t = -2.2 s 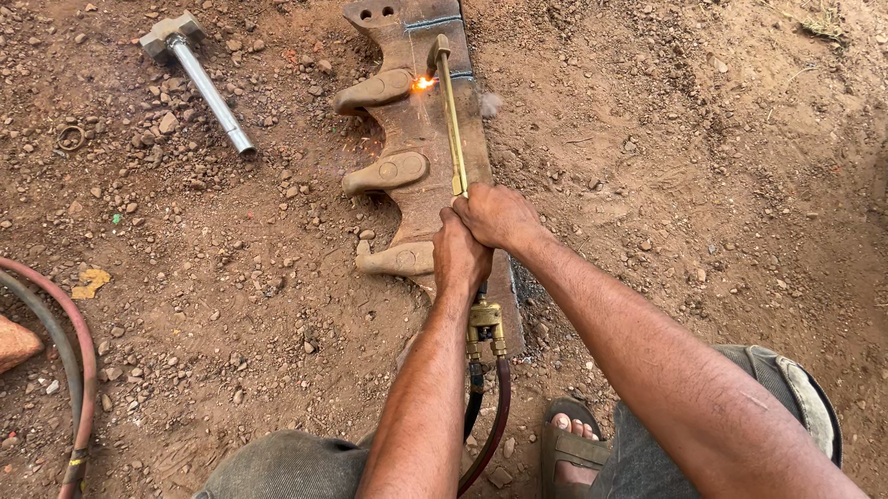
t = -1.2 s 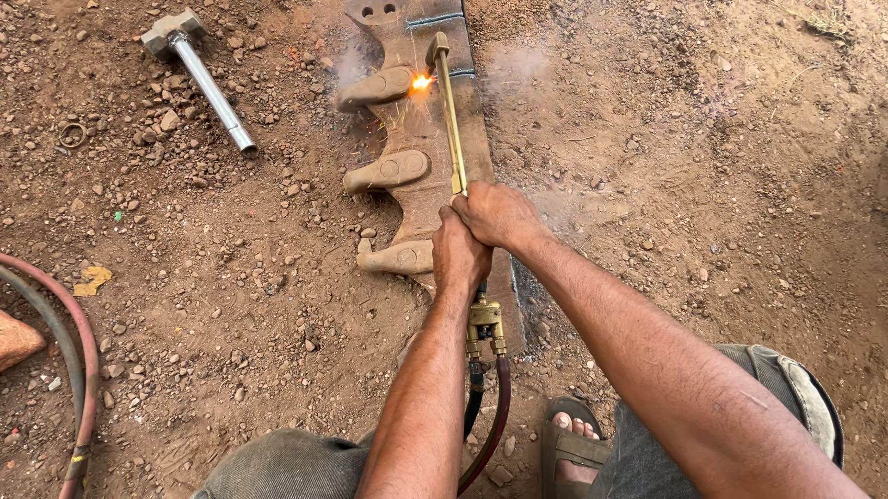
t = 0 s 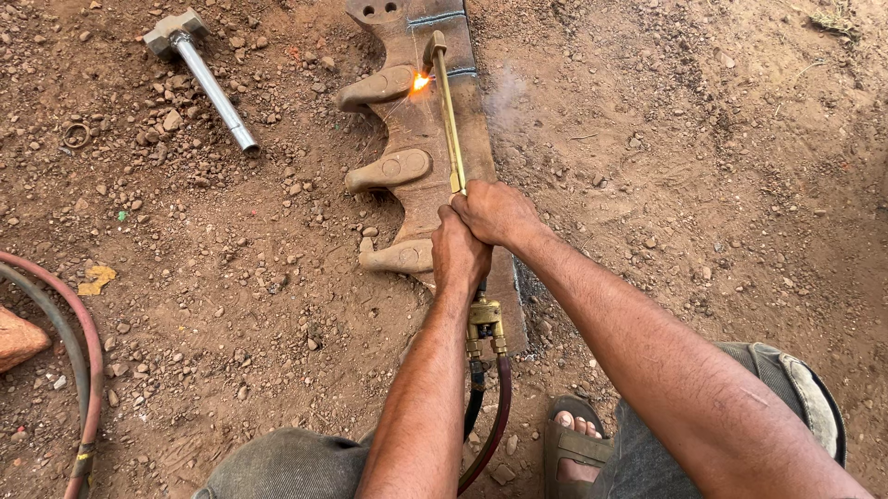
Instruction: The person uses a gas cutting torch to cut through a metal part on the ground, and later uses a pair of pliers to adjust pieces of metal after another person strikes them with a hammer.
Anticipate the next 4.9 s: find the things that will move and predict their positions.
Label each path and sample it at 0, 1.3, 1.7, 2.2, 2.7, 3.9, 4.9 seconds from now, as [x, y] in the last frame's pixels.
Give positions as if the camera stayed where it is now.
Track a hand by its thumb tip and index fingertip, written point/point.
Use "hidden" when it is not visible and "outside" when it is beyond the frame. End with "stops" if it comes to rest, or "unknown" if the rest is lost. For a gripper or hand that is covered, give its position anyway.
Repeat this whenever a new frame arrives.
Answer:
brass gas cutting torch: [458, 182] [456, 184] [460, 181] [494, 183] [671, 92] outside [674, 46]
left hand: [485, 221]/[458, 217] [483, 219]/[457, 219] [486, 221]/[461, 214] [508, 269]/[455, 217] outside/[546, 450] [852, 379]/[763, 375] [781, 141]/[698, 168]
right hand: [454, 200]/[476, 209] [451, 200]/[473, 212] [460, 199]/[476, 211] [493, 198]/[491, 215] [752, 37]/[719, 90] outside [717, 102]/[680, 90]

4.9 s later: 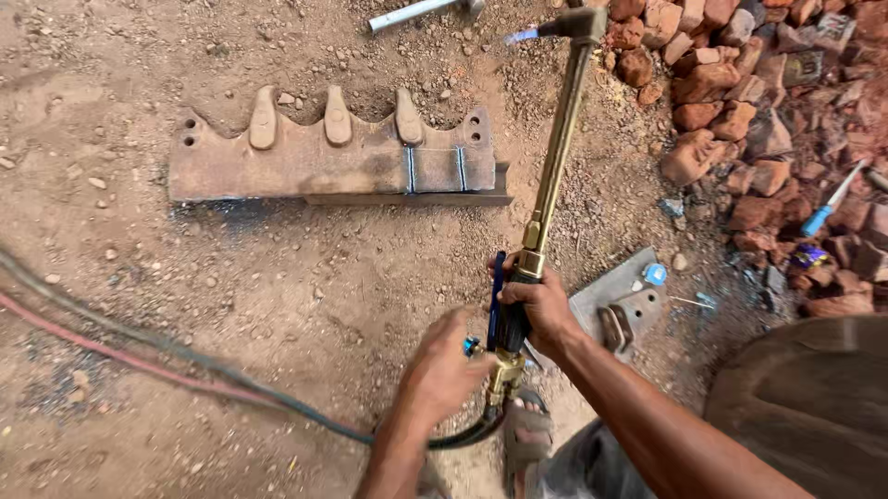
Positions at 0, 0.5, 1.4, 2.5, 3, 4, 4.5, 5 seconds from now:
brass gas cutting torch: [531, 247] [500, 235] [476, 259] [487, 260] stops
left hand: [491, 360]/[462, 311] [512, 300]/[483, 265] [486, 309]/[467, 273] [489, 303]/[475, 267] [492, 302]/[477, 271] stops
right hand: [507, 298]/[508, 268] [493, 256]/[483, 263] [483, 273]/[463, 281] [496, 272]/[480, 287] stops

